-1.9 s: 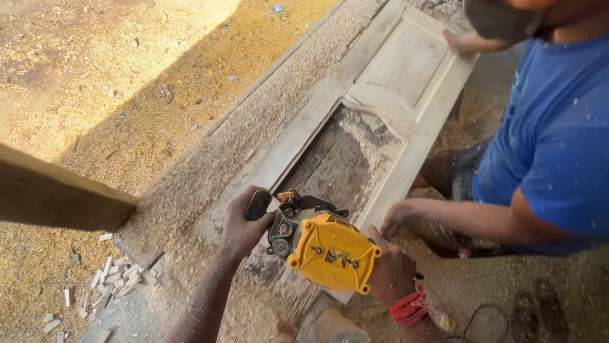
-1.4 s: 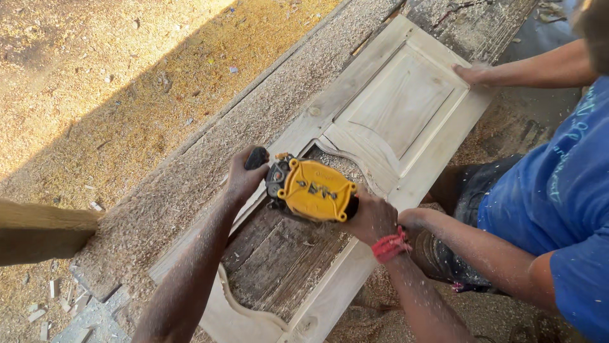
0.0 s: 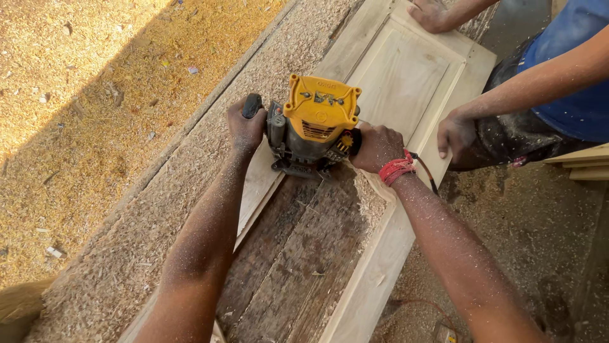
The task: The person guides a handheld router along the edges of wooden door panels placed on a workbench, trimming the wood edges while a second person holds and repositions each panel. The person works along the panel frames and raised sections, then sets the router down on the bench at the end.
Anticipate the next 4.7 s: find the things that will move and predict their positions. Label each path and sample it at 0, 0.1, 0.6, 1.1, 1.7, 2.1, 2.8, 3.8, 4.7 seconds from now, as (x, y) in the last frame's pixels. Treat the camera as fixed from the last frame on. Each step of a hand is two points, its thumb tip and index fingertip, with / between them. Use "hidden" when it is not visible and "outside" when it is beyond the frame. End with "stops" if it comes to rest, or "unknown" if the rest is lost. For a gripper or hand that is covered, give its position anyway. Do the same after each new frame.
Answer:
yellow and black handheld router: (314, 126) (311, 125) (343, 136) (375, 148) (412, 189) (405, 208) (344, 331) outside (210, 327)
left hand: (264, 106)/(263, 104) (263, 105)/(263, 104) (296, 115)/(292, 117) (330, 122)/(327, 123) (369, 159)/(361, 157) (365, 180)/(358, 176) (288, 308)/(283, 299) outside (150, 317)/(147, 309)
right hand: (349, 149)/(360, 137) (350, 151)/(362, 139) (377, 163)/(392, 154) (406, 180)/(419, 167) (434, 223)/(449, 205) (429, 239)/(441, 226) outside/(393, 342) outside (256, 332)/(281, 324)

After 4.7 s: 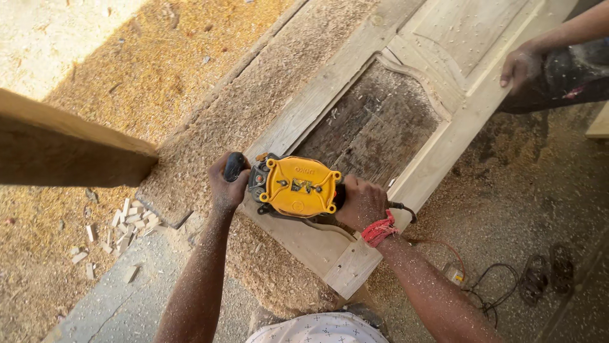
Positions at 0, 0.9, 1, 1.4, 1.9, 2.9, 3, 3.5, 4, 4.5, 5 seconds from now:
yellow and black handheld router: (293, 187) (300, 141) (312, 126) (369, 65) (394, 31) outside outside outside outside outside outside
left hand: (247, 171)/(245, 165) (257, 119)/(256, 114) (271, 104)/(269, 99) (326, 37)/(324, 35) (362, 7)/(358, 6) outside outside outside outside outside outside
right hand: (328, 197)/(349, 193) (339, 155)/(353, 155) (351, 145)/(364, 145) (397, 96)/(406, 83) (421, 62)/(432, 43) outside outside outside outside outside outside

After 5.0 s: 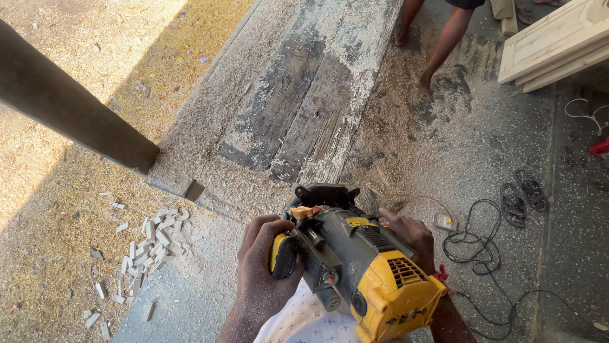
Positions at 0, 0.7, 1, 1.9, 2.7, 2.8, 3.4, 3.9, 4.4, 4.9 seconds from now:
yellow and black handheld router: (360, 259) (347, 253) (346, 250) (350, 244) (345, 243) (346, 244) (346, 244) (346, 245) (347, 246) (344, 237)
left hand: (298, 259)/(292, 228) (288, 250)/(283, 219) (290, 246)/(285, 213) (295, 242)/(290, 208) (290, 241)/(285, 209) (290, 242)/(285, 209) (288, 244)/(283, 212) (286, 244)/(282, 212) (288, 245)/(283, 213) (286, 232)/(280, 203)
right hand: (376, 231)/(384, 208) (375, 228)/(379, 208) (376, 229)/(379, 208) (378, 226)/(382, 204) (372, 226)/(377, 203) (372, 226)/(377, 204) (370, 227)/(375, 203) (370, 229)/(375, 204) (371, 229)/(377, 202) (370, 224)/(377, 194)

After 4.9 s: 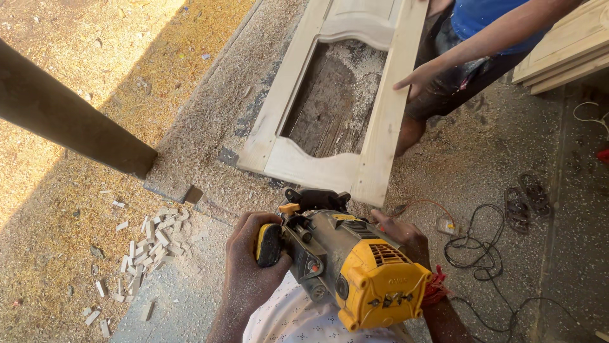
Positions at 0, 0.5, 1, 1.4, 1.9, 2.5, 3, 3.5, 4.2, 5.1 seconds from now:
yellow and black handheld router: (344, 254) (346, 215) (330, 82) (329, 50) (317, 39) (313, 19) (323, 26) (357, 35) (386, 56) (351, 138)
left hand: (285, 252)/(279, 222) (289, 203)/(284, 178) (291, 66)/(287, 60) (297, 34)/(294, 35) (286, 24)/(283, 26) (283, 4)/(281, 9) (295, 10)/(293, 13) (330, 15)/(328, 17) (358, 32)/(352, 34) (316, 124)/(311, 121)
right hand: (371, 238)/(379, 207) (376, 209)/(386, 176) (362, 100)/(368, 81) (355, 66)/(362, 52) (343, 57)/(351, 46) (338, 43)/(349, 35) (349, 47)/(359, 40) (381, 58)/(390, 51) (402, 81)/(414, 70) (374, 160)/(385, 146)

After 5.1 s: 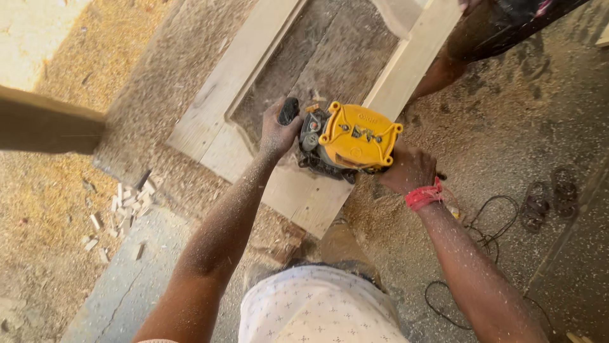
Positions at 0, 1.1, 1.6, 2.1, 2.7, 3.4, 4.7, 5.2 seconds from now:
yellow and black handheld router: (348, 139) (257, 151) (225, 108) (235, 80) outside (325, 63) outside outside
left hand: (303, 116)/(298, 109) (207, 137)/(203, 134) (178, 96)/(174, 90) (183, 69)/(180, 68) outside (276, 50)/(272, 40) outside outside
right hand: (374, 169)/(391, 153) (294, 157)/(311, 151) (268, 115)/(284, 110) (277, 93)/(295, 89) (337, 15)/outside (360, 74)/(371, 61) (366, 302)/(377, 290) (348, 301)/(364, 288)

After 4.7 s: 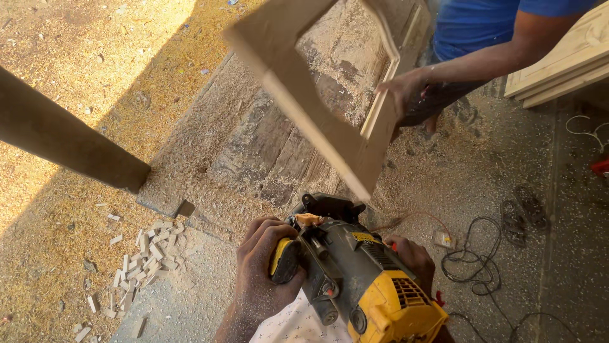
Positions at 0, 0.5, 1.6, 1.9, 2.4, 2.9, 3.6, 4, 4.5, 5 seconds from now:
yellow and black handheld router: (357, 270) (348, 277) (338, 275) (332, 275) (328, 270) (324, 272) (324, 274) (326, 274) stops
left hand: (299, 268)/(293, 235) (285, 275)/(278, 246) (273, 276)/(269, 245) (267, 270)/(265, 241) (264, 265)/(263, 237) (259, 267)/(259, 239) (259, 268)/(256, 240) (260, 269)/(256, 241) (261, 271)/(259, 242) (263, 273)/(260, 244)
right hand: (382, 257)/(388, 242) (367, 257)/(377, 243) (357, 254)/(372, 242) (358, 249)/(372, 239) (357, 250)/(370, 236) (353, 254)/(366, 239) (352, 255)/(363, 240) (354, 258)/(362, 241) (354, 256)/(360, 241) (361, 260)/(367, 243)

